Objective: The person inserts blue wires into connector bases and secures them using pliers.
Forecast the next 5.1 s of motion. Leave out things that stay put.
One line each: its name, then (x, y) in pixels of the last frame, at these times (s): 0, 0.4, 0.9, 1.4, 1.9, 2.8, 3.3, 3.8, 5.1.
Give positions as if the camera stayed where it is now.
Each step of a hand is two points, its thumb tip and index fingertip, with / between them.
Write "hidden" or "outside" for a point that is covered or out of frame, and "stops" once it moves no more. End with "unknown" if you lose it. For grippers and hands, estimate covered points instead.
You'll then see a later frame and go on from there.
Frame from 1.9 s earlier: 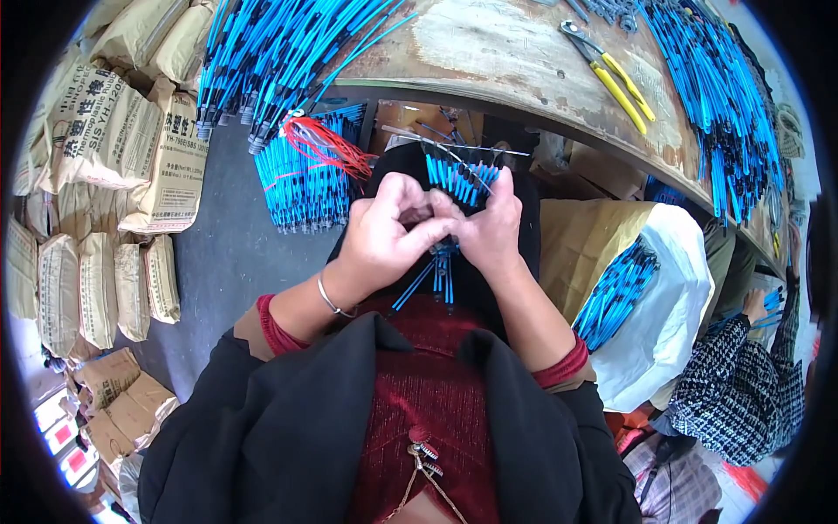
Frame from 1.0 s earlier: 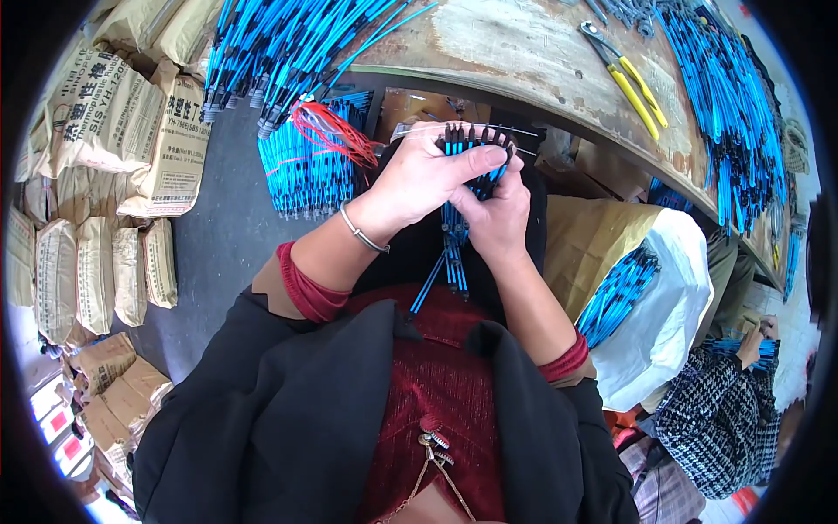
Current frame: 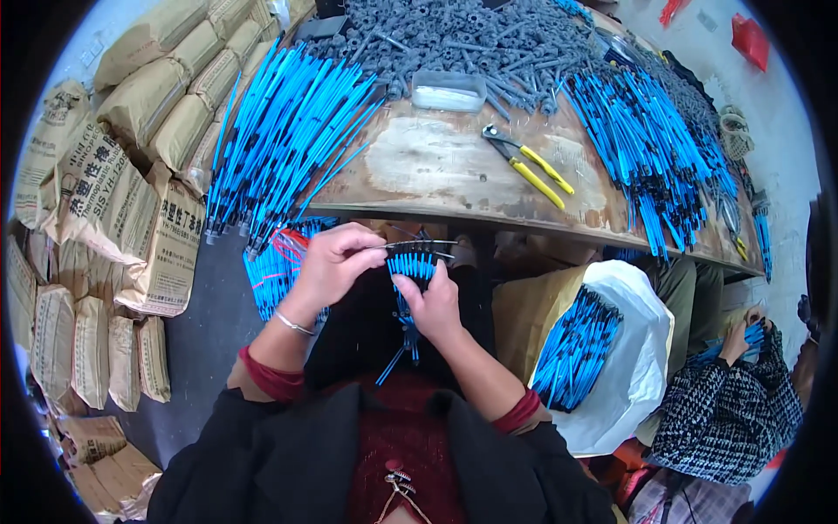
bundle of blue ribs with black tips: (410, 278) (414, 276) (425, 271) (412, 282) (406, 292) (395, 268) (391, 268) (404, 291) (404, 290)
gray plastic connector base: hidden hidden hidden hidden (346, 234) (363, 225) (369, 227) (369, 229) (382, 231)
left hand: (374, 254)/(376, 233) (423, 31)/outside (430, 36)/(438, 32) (402, 46)/(399, 39) (355, 237)/(356, 213) (348, 219)/(349, 194) (364, 221)/(365, 191) (360, 230)/(372, 206) (385, 252)/(378, 214)
right hand: (397, 279)/(417, 263) (402, 269)/(419, 258) (410, 264)/(427, 252) (400, 274)/(416, 262) (394, 274)/(411, 264) stops

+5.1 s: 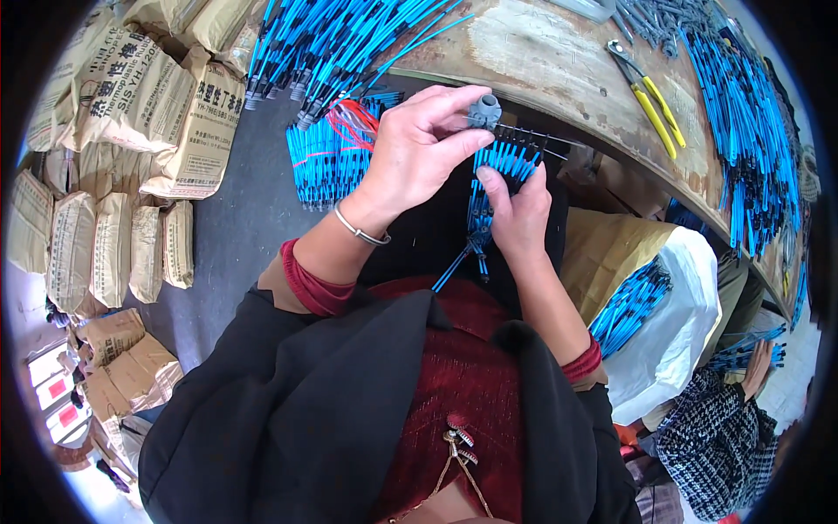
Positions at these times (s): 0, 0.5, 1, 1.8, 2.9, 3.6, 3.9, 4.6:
bundle of blue ribs with black tips: (490, 190) (482, 190) (483, 189) (472, 209) (481, 167) (461, 183) (455, 190) (452, 190)
gray plastic connector base: (483, 113) (480, 117) (485, 109) (459, 140) hidden (454, 107) (436, 123) (442, 110)
left hand: (482, 140)/(481, 91) (476, 141)/(482, 96) (479, 134)/(481, 93) (448, 161)/(473, 125) (446, 92)/(444, 73) (457, 128)/(443, 95) (437, 141)/(429, 104) (452, 133)/(434, 100)
right hand: (481, 167)/(507, 155) (479, 163)/(502, 156) (487, 156)/(504, 149) (474, 165)/(464, 172) (484, 138)/(480, 141) (472, 153)/(482, 139) (462, 159)/(468, 146) (453, 157)/(477, 128)

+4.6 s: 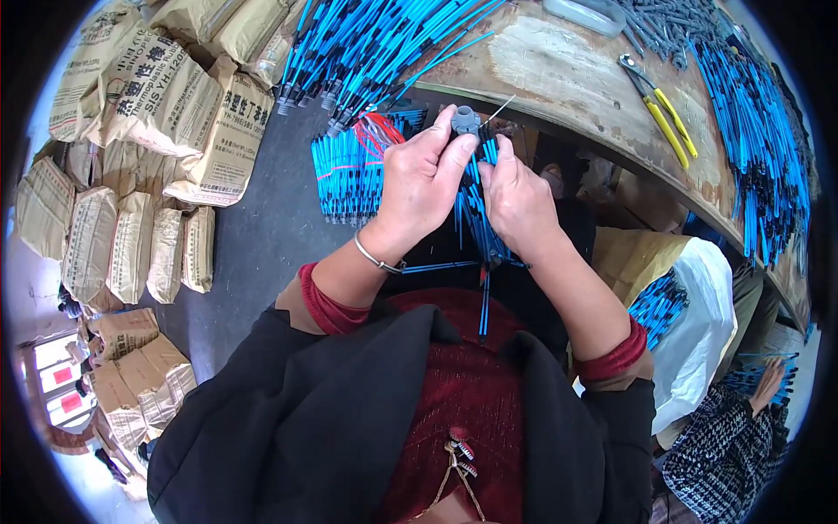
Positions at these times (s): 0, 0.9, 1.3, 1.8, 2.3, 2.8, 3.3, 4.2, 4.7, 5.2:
bundle of blue ribs with black tips: (474, 199) (465, 216) (462, 221) (453, 227) (476, 246) (478, 243) (487, 232) (496, 242) (491, 248) (491, 248)
gray plastic connector base: (465, 122) (440, 137) (439, 143) (430, 153) (453, 173) (471, 173) (489, 162) (525, 172) stops
yellow-handled pliers: (657, 103) (657, 103) (657, 103) (657, 103) (657, 103) (657, 103) (649, 95) (603, 225) (597, 220) (605, 214)
left hand: (474, 144)/(458, 113) (463, 150)/(453, 126) (467, 168)/(460, 137) (457, 180)/(459, 145) (483, 182)/(480, 170) (504, 193)/(501, 183) (523, 188)/(521, 171) (567, 240)/(556, 176) (569, 222)/(550, 173) (566, 226)/(548, 185)
right hand: (475, 168)/(498, 141) (462, 171)/(469, 173) (476, 194)/(478, 181) (466, 195)/(463, 184) (489, 215)/(490, 196) (504, 218)/(508, 203) (662, 111)/(676, 91) (636, 272)/(615, 197) (626, 269)/(602, 208) (633, 235)/(611, 199)

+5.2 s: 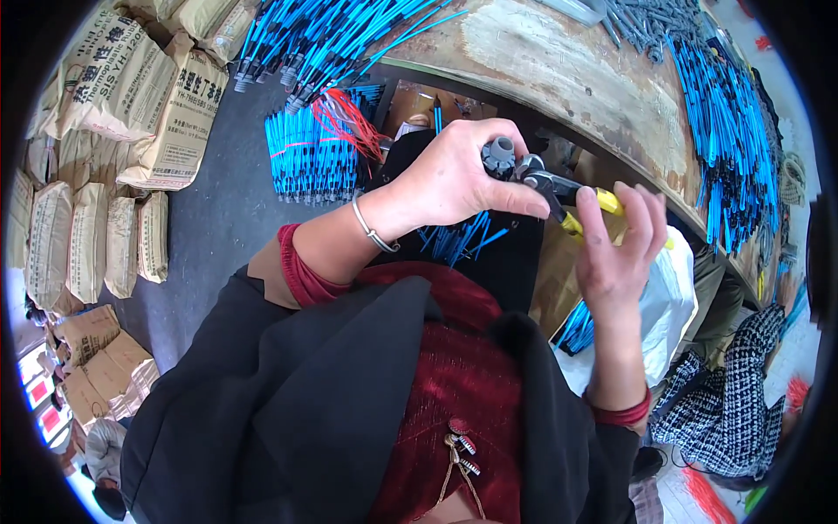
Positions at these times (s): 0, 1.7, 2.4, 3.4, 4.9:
bundle of blue ribs with black tips: (457, 232) (469, 243) (472, 254) (470, 247) (459, 227)
gray plastic connector base: (498, 155) (517, 188) (520, 205) (513, 182) (467, 158)
yellow-handled pliers: (574, 200) (575, 250) (559, 282) (571, 242) (555, 156)
left hand: (534, 211)/(517, 169) (535, 244)/(544, 203) (529, 267)/(544, 231) (541, 232)/(537, 203) (494, 208)/(503, 168)
right hand: (601, 222)/(582, 187) (574, 345)/(546, 284) (576, 345)/(526, 299) (572, 273)/(566, 260) (493, 184)/(534, 153)

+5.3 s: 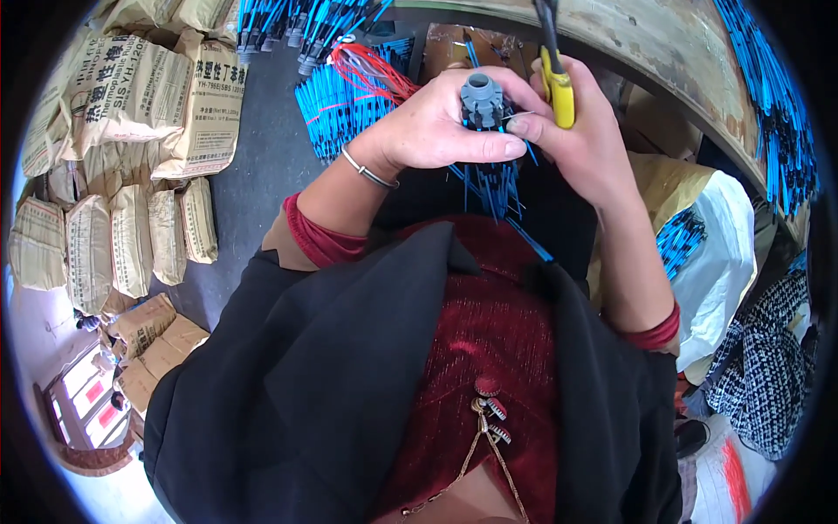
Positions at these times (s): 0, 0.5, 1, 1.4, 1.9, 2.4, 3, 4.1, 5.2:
bundle of blue ribs with black tips: (487, 173) (493, 167) (500, 148) (504, 169) (503, 168) (514, 206) (517, 195) (517, 203) (499, 146)
gray plastic connector base: (481, 97) (478, 81) (482, 68) (510, 81) (520, 82) (564, 158) (547, 124) (550, 135) (485, 50)
yellow-handled pliers: (555, 65) (549, 64) (687, 123) (614, 145) (603, 148) (600, 248) (616, 190) (612, 210) (686, 54)
left hand: (527, 147)/(534, 111) (531, 138)/(536, 101) (531, 111)/(525, 92) (556, 146)/(542, 105) (564, 147)/(552, 103) (567, 221)/(587, 178) (568, 203)/(581, 153) (576, 200)/(575, 161) (525, 100)/(520, 67)
right hand: (512, 114)/(543, 58) (512, 105)/(543, 58) (634, 134)/(648, 89) (645, 157)/(622, 117) (619, 176)/(604, 127) (612, 307)/(582, 253) (608, 259)/(623, 188) (632, 254)/(622, 199) (681, 68)/(699, 50)

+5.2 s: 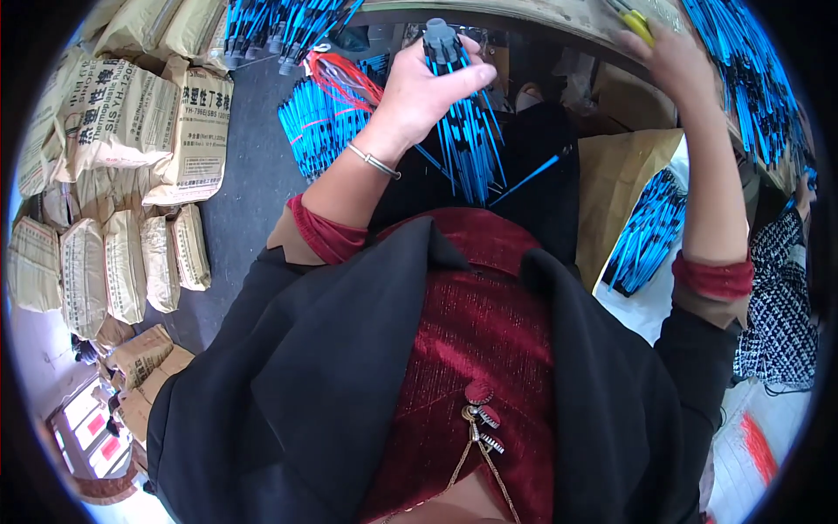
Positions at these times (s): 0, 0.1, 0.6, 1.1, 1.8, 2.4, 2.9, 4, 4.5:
bundle of blue ribs with black tips: (463, 124) (455, 125) (552, 167) (565, 169) (513, 209) (523, 169) (534, 179) (533, 162) (530, 163)
gray plastic connector base: (440, 39) (419, 33) hidden hidden hidden hidden hidden hidden hidden
yellow-handled pliers: (632, 20) (625, 32) (628, 38) stops
left hand: (481, 78)/(474, 51) (467, 65)/(460, 47) (315, 31)/(364, 31) (436, 106)/(449, 118) (480, 196)/(486, 180) (503, 146)/(493, 144) (479, 134)/(466, 138) (511, 145)/(501, 145) (512, 152)/(513, 140)
right hand: (630, 32)/(645, 13) (626, 42)/(636, 15) (571, 286)/(628, 163) (564, 238)/(632, 181) (509, 225)/(516, 181) (532, 153)/(565, 134) (575, 168)/(603, 149) (528, 135)/(553, 122) (533, 127)/(561, 112)

